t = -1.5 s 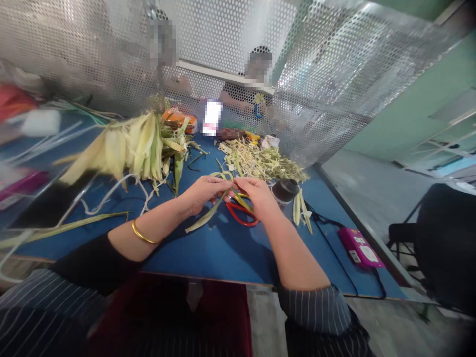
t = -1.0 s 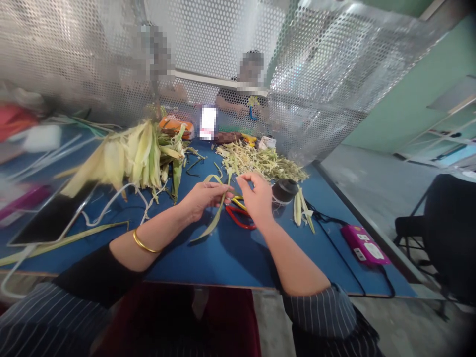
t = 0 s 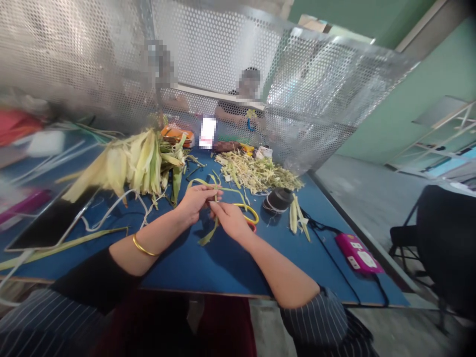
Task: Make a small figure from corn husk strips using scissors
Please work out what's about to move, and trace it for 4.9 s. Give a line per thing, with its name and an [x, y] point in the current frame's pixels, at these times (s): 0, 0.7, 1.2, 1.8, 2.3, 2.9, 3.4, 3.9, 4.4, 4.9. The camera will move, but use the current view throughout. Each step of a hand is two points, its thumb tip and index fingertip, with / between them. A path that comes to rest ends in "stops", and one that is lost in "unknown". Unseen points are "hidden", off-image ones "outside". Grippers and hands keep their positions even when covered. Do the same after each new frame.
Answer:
knotted corn husk strips: [216, 198] [218, 198] [215, 195] [215, 198] [210, 193] [215, 193] [220, 193] [224, 198] stops
left hand: [219, 192]/[221, 189] [221, 189]/[222, 187] [221, 185]/[220, 187] [222, 187]/[221, 189] [216, 184]/[213, 185] [220, 187]/[219, 190] [221, 194]/[220, 197] [229, 196]/[227, 204] [230, 205]/[225, 209] [229, 207]/[227, 214]
right hand: [212, 203]/[212, 218] [214, 204]/[213, 217] [214, 204]/[213, 217] [212, 208]/[213, 217] [215, 202]/[215, 215] [226, 195]/[224, 188] [231, 194]/[228, 199] [228, 191]/[227, 200] [227, 195]/[230, 200] [224, 195]/[224, 199]

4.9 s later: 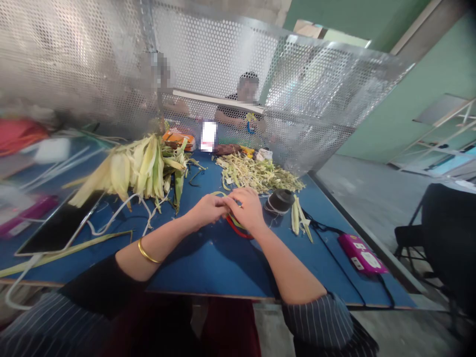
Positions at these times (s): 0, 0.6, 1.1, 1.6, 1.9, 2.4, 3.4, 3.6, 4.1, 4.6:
left hand: [231, 209]/[229, 216] [232, 202]/[231, 211] [221, 193]/[221, 197] [227, 197]/[226, 202] [227, 196]/[227, 202] [227, 205]/[225, 213] [227, 192]/[228, 199] stops
right hand: [225, 198]/[226, 201] [236, 190]/[233, 193] [222, 207]/[226, 214] [231, 197]/[228, 197] [234, 192]/[230, 194] [231, 198]/[230, 198] [228, 200]/[225, 200] [233, 192]/[233, 196] stops

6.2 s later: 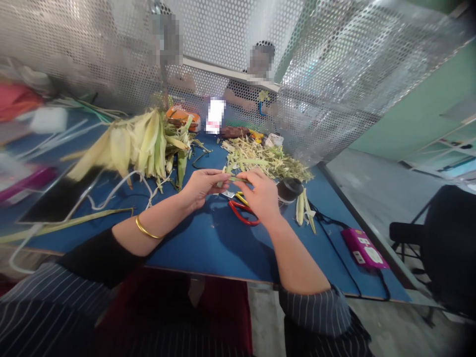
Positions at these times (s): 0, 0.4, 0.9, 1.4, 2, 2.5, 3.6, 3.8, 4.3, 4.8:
knotted corn husk strips: [231, 179] [224, 184] [229, 181] [228, 182] [229, 179] [230, 183] [237, 197] [239, 199] [238, 194] [242, 215]
left hand: [232, 176]/[230, 177] [228, 173]/[226, 172] [230, 175]/[225, 173] [231, 178]/[222, 176] [232, 181]/[224, 179] [234, 183]/[227, 180] [239, 204]/[239, 204] [241, 214]/[238, 215] [241, 201]/[239, 202] [243, 228]/[232, 228]
right hand: [237, 181]/[237, 178] [225, 188]/[224, 194] [261, 170]/[255, 172] [242, 178]/[240, 188] [238, 182]/[234, 186] [239, 181]/[236, 188] [241, 181]/[241, 187] [251, 173]/[250, 180] [246, 179]/[246, 182] [250, 171]/[252, 176]

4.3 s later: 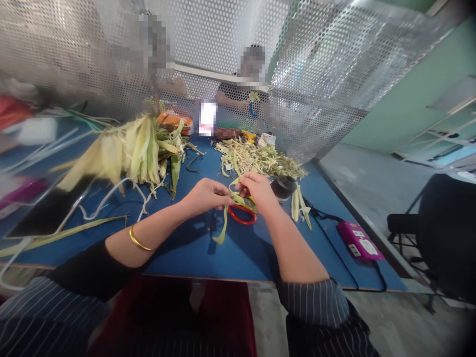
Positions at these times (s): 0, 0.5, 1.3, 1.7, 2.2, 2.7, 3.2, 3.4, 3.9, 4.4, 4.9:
knotted corn husk strips: [232, 195] [236, 216] [228, 192] [223, 184] [216, 186] [211, 188] [218, 175] [217, 179] [218, 178] [228, 190] [228, 193]
left hand: [234, 203]/[233, 203] [237, 229]/[227, 229] [229, 190]/[226, 192] [223, 176]/[221, 179] [225, 174]/[223, 178] [221, 173]/[220, 175] [222, 176]/[222, 178] [224, 177]/[225, 178] [221, 177]/[221, 176] [231, 186]/[227, 192] [230, 191]/[229, 195]
right hand: [239, 180]/[240, 183] [243, 172]/[245, 177] [233, 179]/[233, 189] [239, 178]/[235, 176] [213, 192]/[216, 202] [211, 201]/[222, 211] [240, 176]/[241, 169] [228, 181]/[230, 183] [226, 186]/[228, 194] [230, 180]/[235, 189] [234, 176]/[237, 192]

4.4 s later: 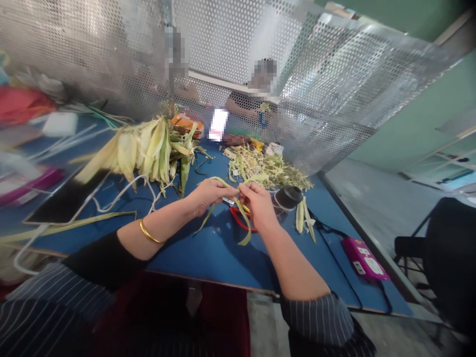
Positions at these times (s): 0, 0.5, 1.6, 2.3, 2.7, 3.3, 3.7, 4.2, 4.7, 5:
knotted corn husk strips: [237, 194] [237, 197] [239, 201] [238, 197] [237, 193] [237, 195] [225, 179] [227, 191] [226, 191] [227, 181]
left hand: [241, 191]/[236, 197] [239, 196]/[238, 200] [243, 200]/[240, 208] [242, 197]/[238, 203] [240, 193]/[236, 200] [233, 211]/[238, 216] [234, 176]/[234, 177] [236, 181]/[236, 178] [233, 181]/[233, 177] [232, 177]/[234, 180]
right hand: [240, 185]/[244, 194] [244, 182]/[245, 197] [249, 181]/[244, 181] [241, 185]/[244, 192] [247, 181]/[246, 190] [232, 191]/[235, 199] [237, 192]/[234, 195] [228, 194]/[228, 202] [225, 196]/[225, 205] [239, 188]/[238, 187]

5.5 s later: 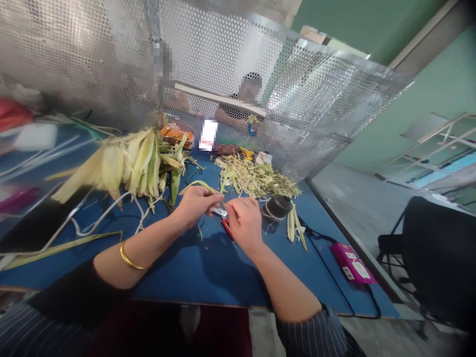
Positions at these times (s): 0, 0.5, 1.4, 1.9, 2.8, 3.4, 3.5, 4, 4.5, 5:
knotted corn husk strips: [221, 198] [219, 194] [220, 198] [219, 201] [219, 203] [223, 202] [224, 204] [227, 210] [222, 197] [221, 199]
left hand: [226, 196]/[221, 204] [225, 192]/[221, 200] [224, 196]/[220, 198] [224, 195]/[220, 197] [222, 193]/[219, 196] [224, 198]/[223, 200] [227, 205]/[228, 206] [230, 212]/[229, 215] [224, 197]/[223, 195] [225, 195]/[223, 197]
right hand: [226, 206]/[226, 214] [227, 208]/[234, 185] [221, 208]/[219, 213] [231, 213]/[253, 186] [220, 207]/[222, 213] [225, 201]/[223, 206] [227, 198]/[224, 202] [230, 197]/[228, 205] [229, 200]/[228, 205] [228, 202]/[224, 203]

